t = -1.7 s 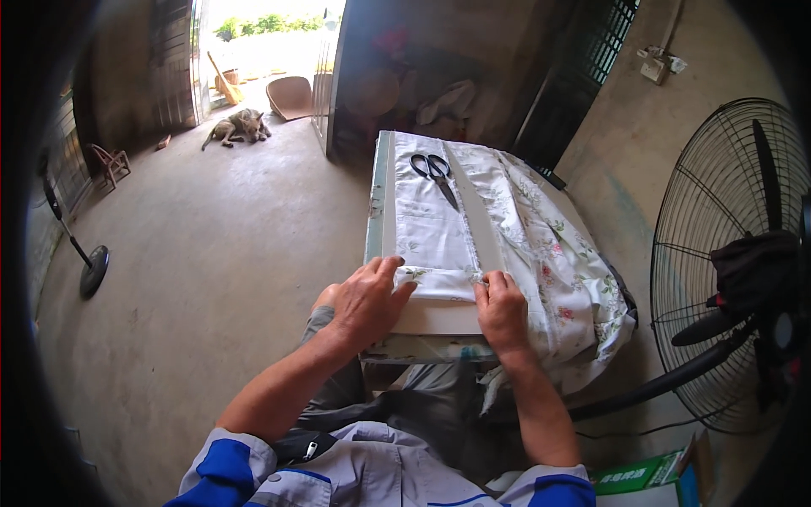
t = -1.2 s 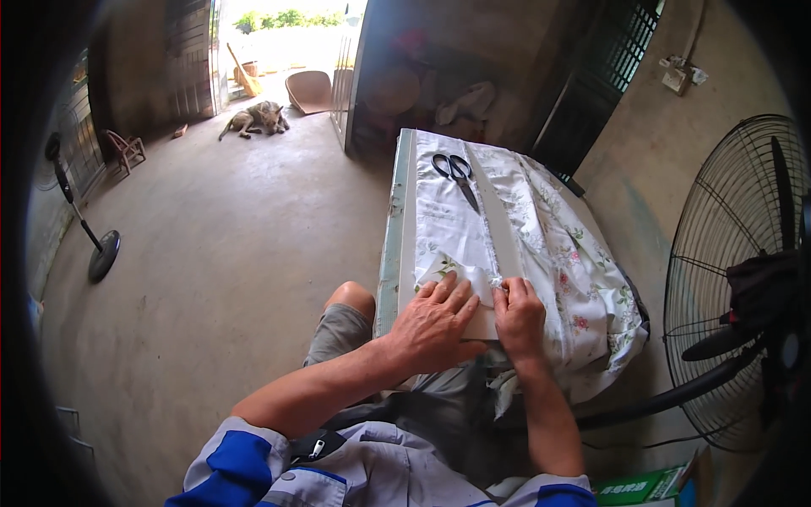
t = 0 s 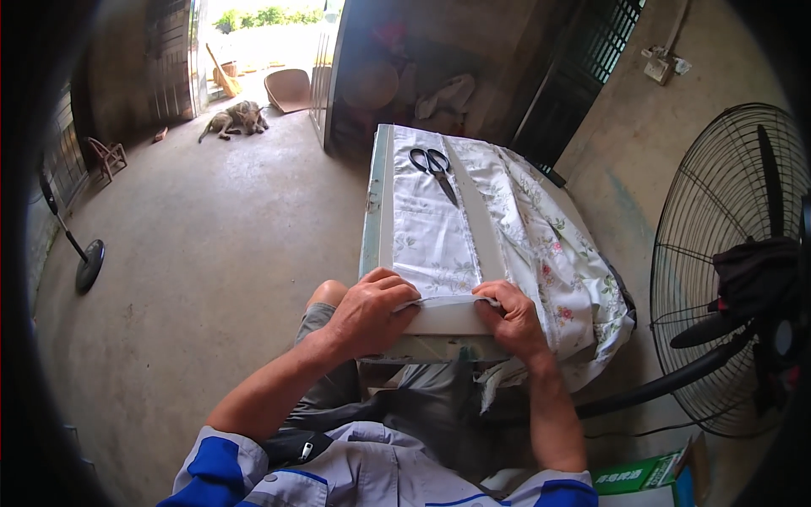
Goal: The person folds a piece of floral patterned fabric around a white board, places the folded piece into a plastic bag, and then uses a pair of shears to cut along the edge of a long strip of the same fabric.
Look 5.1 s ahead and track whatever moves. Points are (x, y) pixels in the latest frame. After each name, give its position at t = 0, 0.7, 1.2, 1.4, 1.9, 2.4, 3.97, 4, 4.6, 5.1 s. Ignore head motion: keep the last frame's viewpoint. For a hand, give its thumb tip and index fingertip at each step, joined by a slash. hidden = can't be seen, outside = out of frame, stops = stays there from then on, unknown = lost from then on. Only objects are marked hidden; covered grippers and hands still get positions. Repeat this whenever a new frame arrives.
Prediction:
left hand: (414, 314)/(415, 304) (405, 290)/(396, 253) (406, 288)/(393, 252) (406, 288)/(399, 255) (405, 288)/(405, 282) (405, 289)/(403, 282) (410, 287)/(410, 281) (410, 286)/(410, 281) (399, 283)/(401, 274) (400, 288)/(398, 277)
right hand: (479, 304)/(478, 295) (479, 286)/(491, 270) (478, 287)/(493, 271) (477, 287)/(490, 274) (494, 286)/(497, 281) (428, 326)/(444, 287) (483, 293)/(482, 280) (482, 292)/(480, 279) (485, 284)/(481, 275) (489, 287)/(488, 277)

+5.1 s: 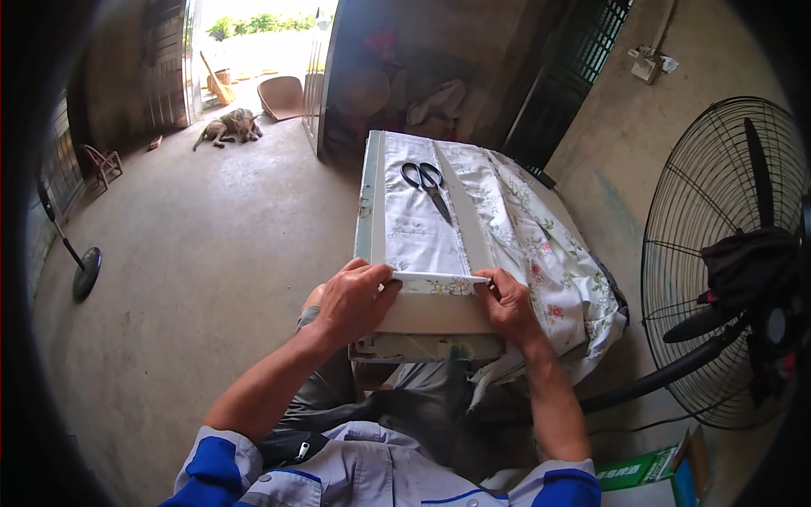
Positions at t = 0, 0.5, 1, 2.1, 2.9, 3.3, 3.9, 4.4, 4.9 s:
left hand: (392, 289)/(390, 279) (390, 283)/(383, 245) (391, 281)/(386, 247) (393, 285)/(391, 279) (461, 312)/(461, 299) (459, 315)/(429, 269) (432, 342)/(412, 274) (429, 339)/(411, 274) (424, 305)/(411, 276)
right hand: (479, 287)/(479, 278) (474, 281)/(484, 261) (471, 278)/(484, 263) (389, 333)/(421, 276) (434, 326)/(456, 278) (436, 317)/(457, 275) (445, 318)/(469, 278) (452, 317)/(459, 288) (464, 293)/(463, 286)

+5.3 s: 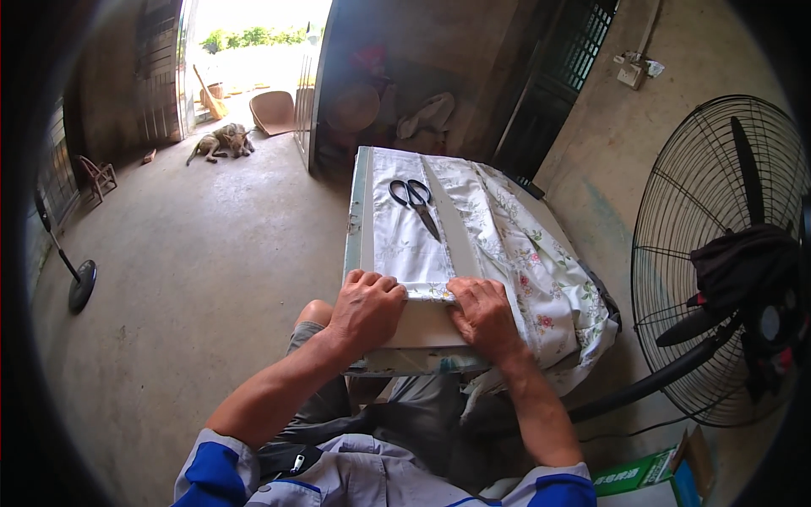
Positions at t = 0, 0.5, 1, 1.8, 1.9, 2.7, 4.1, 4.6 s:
left hand: (396, 304)/(397, 298) (383, 312)/(386, 299) (379, 287)/(373, 272) (378, 284)/(370, 259) (377, 284)/(368, 259) (383, 285)/(381, 284) (452, 312)/(428, 275) (416, 332)/(398, 277)
right hand: (456, 306)/(454, 290) (463, 308)/(458, 296) (459, 290)/(465, 274) (454, 288)/(470, 270) (454, 288)/(468, 271) (455, 289)/(465, 282) (425, 319)/(436, 273) (416, 313)/(442, 273)

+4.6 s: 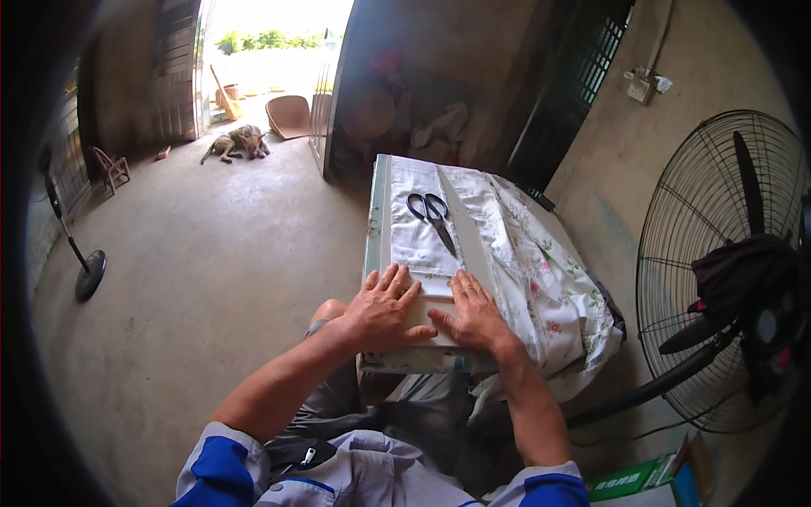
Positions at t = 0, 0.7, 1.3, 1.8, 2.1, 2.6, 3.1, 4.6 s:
black-handled shears: (435, 221) (434, 206) (422, 180) (428, 201) stops
left hand: (430, 332)/(414, 280) (441, 342)/(422, 286) (441, 347)/(423, 292) (433, 333)/(418, 285) (423, 313)/(411, 282) (405, 289)/(406, 282) (397, 328)/(404, 318) (389, 308)/(378, 279)
right hand: (430, 314)/(455, 278) (445, 221)/(445, 216) (447, 206)/(444, 193) (465, 311)/(462, 293) (464, 300)/(463, 290) (467, 292)/(464, 280) (473, 328)/(466, 318) (468, 313)/(478, 292)

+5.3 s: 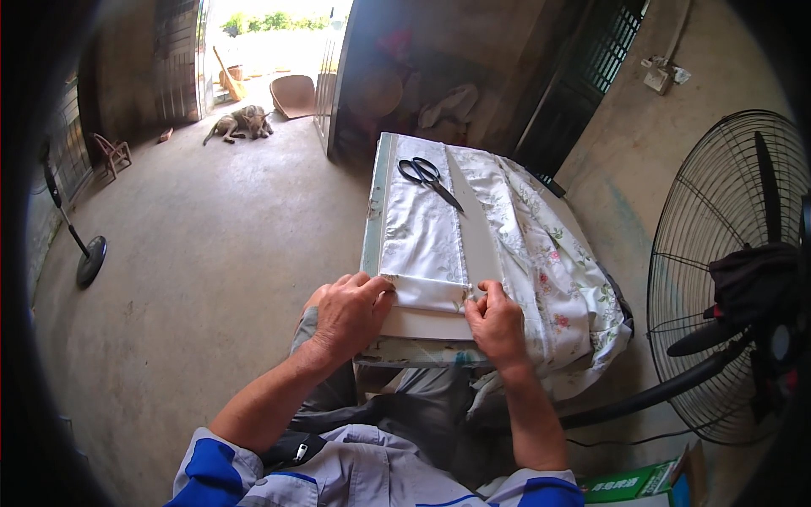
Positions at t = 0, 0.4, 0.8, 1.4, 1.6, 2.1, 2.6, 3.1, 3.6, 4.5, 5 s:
left hand: (390, 296)/(385, 289) (387, 298)/(384, 292) (388, 295)/(383, 290) (491, 343)/(488, 311) (489, 330)/(462, 280) (433, 356)/(406, 280) (429, 357)/(408, 286) (431, 336)/(414, 289) (408, 306)/(410, 292) (394, 303)/(396, 286) (394, 285)/(386, 261)
right hand: (467, 303)/(480, 288) (394, 320)/(419, 279) (400, 346)/(434, 284) (440, 339)/(452, 288) (439, 337)/(452, 285) (424, 343)/(461, 283) (412, 355)/(429, 299) (452, 320)/(454, 295) (461, 308)/(462, 297) (475, 308)/(473, 292) (470, 290)/(482, 267)

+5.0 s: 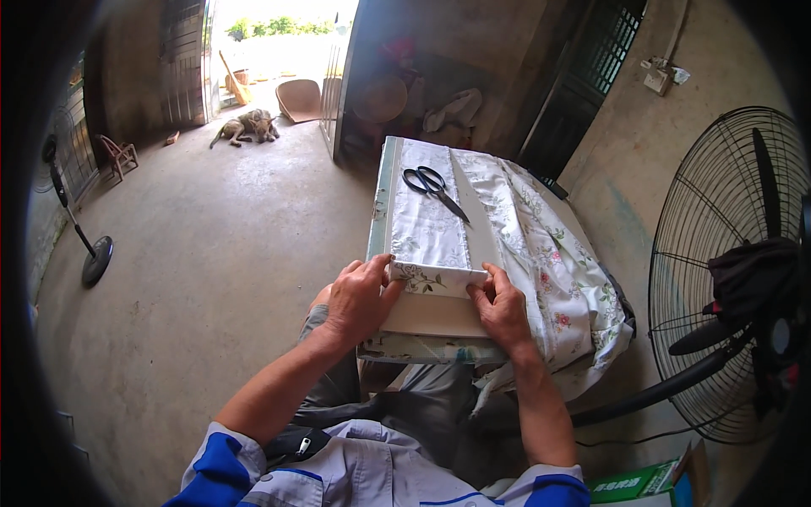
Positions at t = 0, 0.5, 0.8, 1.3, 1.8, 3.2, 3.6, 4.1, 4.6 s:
left hand: (397, 283)/(389, 260) (397, 280)/(385, 252) (399, 280)/(385, 250) (399, 282)/(385, 267) (399, 281)/(385, 274) (418, 341)/(406, 272) stops
right hand: (471, 288)/(484, 266) (468, 285)/(486, 262) (467, 285)/(485, 264) (401, 302)/(422, 261) (432, 317)/(463, 272) (393, 339)/(422, 281) (414, 355)/(446, 296) (412, 321)/(446, 277) (439, 308)/(463, 272)

